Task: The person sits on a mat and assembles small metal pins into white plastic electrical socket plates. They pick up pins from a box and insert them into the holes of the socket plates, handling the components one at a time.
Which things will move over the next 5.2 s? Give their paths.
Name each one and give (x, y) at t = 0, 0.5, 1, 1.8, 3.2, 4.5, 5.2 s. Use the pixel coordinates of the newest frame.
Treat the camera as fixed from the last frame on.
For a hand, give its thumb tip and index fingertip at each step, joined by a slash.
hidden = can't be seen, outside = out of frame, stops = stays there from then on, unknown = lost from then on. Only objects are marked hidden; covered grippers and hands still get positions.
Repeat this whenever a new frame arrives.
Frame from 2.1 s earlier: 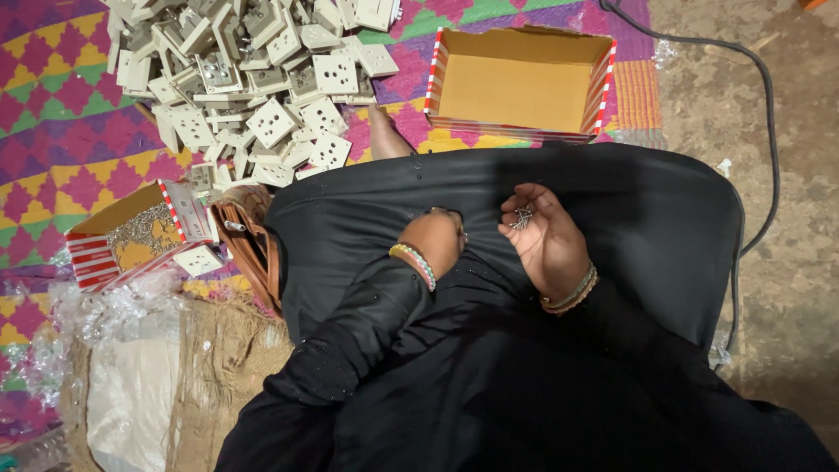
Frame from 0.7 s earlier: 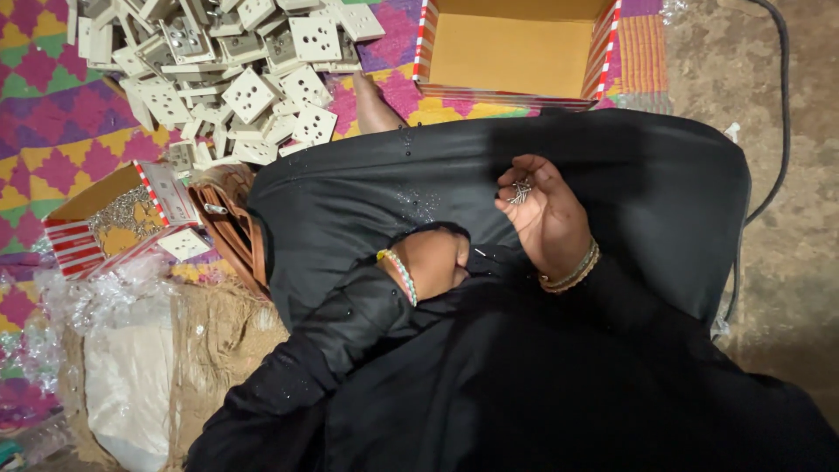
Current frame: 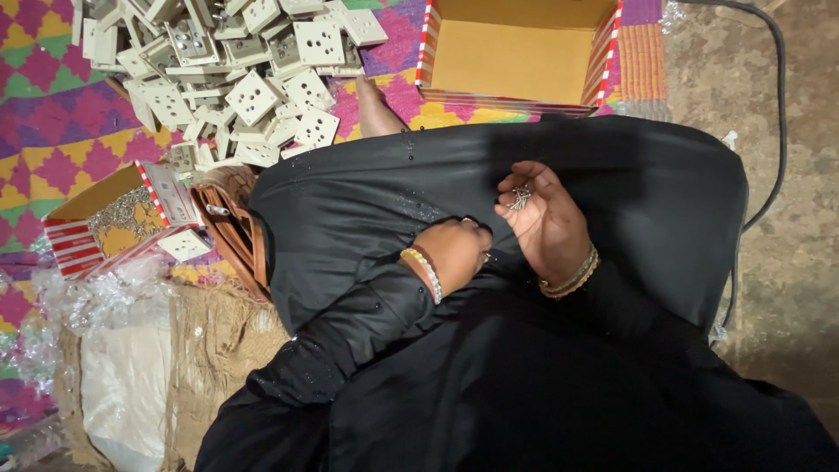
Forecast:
red-and-white striped cardboard box, nearly empty: (518, 55) (518, 55) (518, 55) (518, 55) (518, 55) (518, 55) (532, 24)
bunch of small metal pins: (519, 198) (517, 196) (515, 197) hidden (476, 230) (511, 190) (552, 91)
left hand: (485, 255)/(481, 248) (443, 210)/(452, 211) (417, 202)/(446, 184) (444, 200)/(476, 207) (425, 224)/(446, 233) (192, 152)/(213, 162) (479, 79)/(480, 104)
right hand: (541, 177)/(519, 166) (541, 178)/(516, 168) (539, 175)/(518, 169) (440, 247)/(431, 233) (478, 216)/(472, 220) (508, 158)/(503, 181) (602, 45)/(550, 56)

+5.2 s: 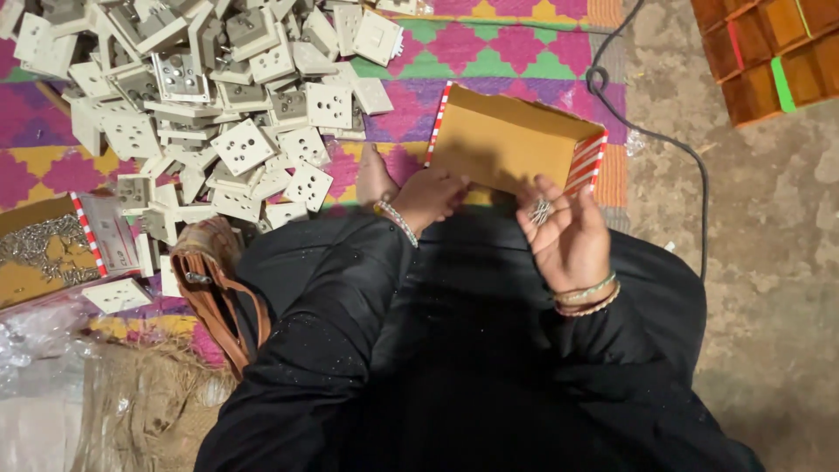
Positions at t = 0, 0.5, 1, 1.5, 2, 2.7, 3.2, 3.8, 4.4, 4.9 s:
red-and-white striped cardboard box, nearly empty: (516, 147) (513, 150) (497, 156) stops
patterned handbag with brown straps: (216, 288) (216, 288) (216, 288) (216, 288) (218, 270) (177, 246) (109, 311) (130, 320) (164, 342) (164, 342)
bunch of small metal pins: (540, 210) (545, 166) hidden hidden hidden hidden hidden hidden hidden hidden
left hand: (466, 178)/(462, 198) (475, 194)/(469, 207) (480, 275)/(476, 282) (250, 312)/(261, 307) (249, 346)/(236, 335) (203, 296)/(179, 302) (112, 332)/(114, 327) (164, 373)/(153, 376) (390, 306)/(382, 300) (444, 334)/(439, 330)
right hand: (587, 188)/(541, 181) (587, 132)/(546, 142) (568, 115)/(545, 121) (526, 141)/(536, 112) (338, 249)/(327, 218) (326, 263)/(314, 231) (338, 274)/(327, 241) (379, 278)/(372, 241) (434, 306)/(428, 274) (462, 253)/(452, 233)

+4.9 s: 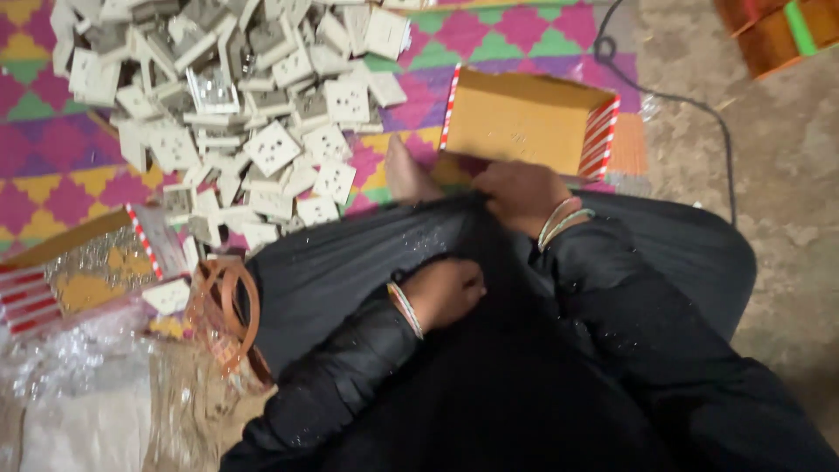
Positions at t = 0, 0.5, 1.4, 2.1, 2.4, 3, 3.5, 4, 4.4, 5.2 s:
red-and-white striped cardboard box, nearly empty: (528, 126) (528, 126) (528, 126) (528, 126) (534, 103) (595, 81) (587, 81) stops
left hand: (480, 288)/(475, 285) (486, 289)/(478, 283) (473, 257)/(463, 255) (414, 155)/(412, 165) (412, 156)/(414, 165) (417, 157)/(413, 173) (375, 132)/(407, 136) (405, 147)/(427, 153) (453, 239)/(436, 199) (452, 232)/(439, 187)
right hand: (490, 205)/(477, 186) (488, 233)/(475, 198) (477, 317)/(479, 298) (522, 188)/(525, 169) (509, 162)/(516, 130) (542, 118)/(547, 106) (474, 124)/(473, 115) (436, 209)/(423, 188) (449, 194)/(425, 182) (454, 180)/(437, 185)

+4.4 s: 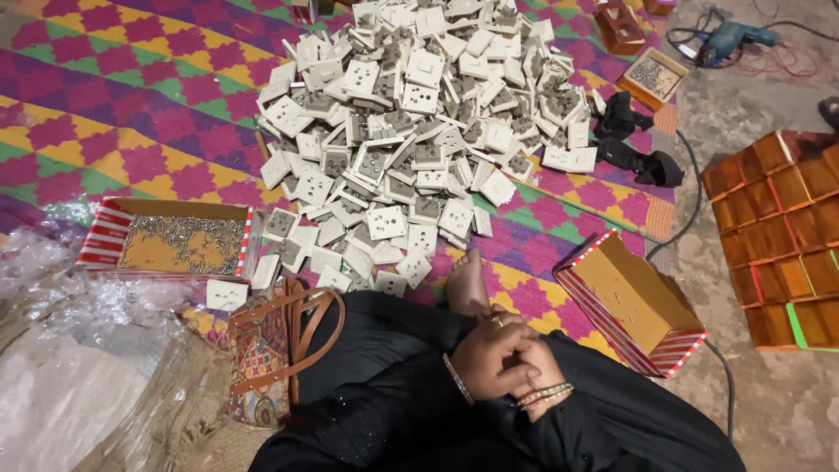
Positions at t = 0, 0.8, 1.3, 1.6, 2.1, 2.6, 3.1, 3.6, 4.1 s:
small handful of metal pins: hidden hidden hidden (653, 321) (611, 291) hidden hidden hidden (617, 280)
left hand: (535, 374)/(532, 336) (531, 368)/(537, 328) (517, 347)/(510, 332) (512, 353)/(505, 340) (506, 339)/(500, 336) (507, 338)/(500, 335) (505, 342)/(499, 340) (501, 326)/(492, 326) (432, 229)/(418, 228)
right hand: (516, 335)/(497, 316) (529, 326)/(512, 323) (638, 310)/(626, 314) (665, 303)/(653, 300) (636, 265)/(607, 269) (626, 258)/(592, 263) (623, 259)/(589, 262) (634, 255)/(611, 256) (554, 317)/(547, 306)

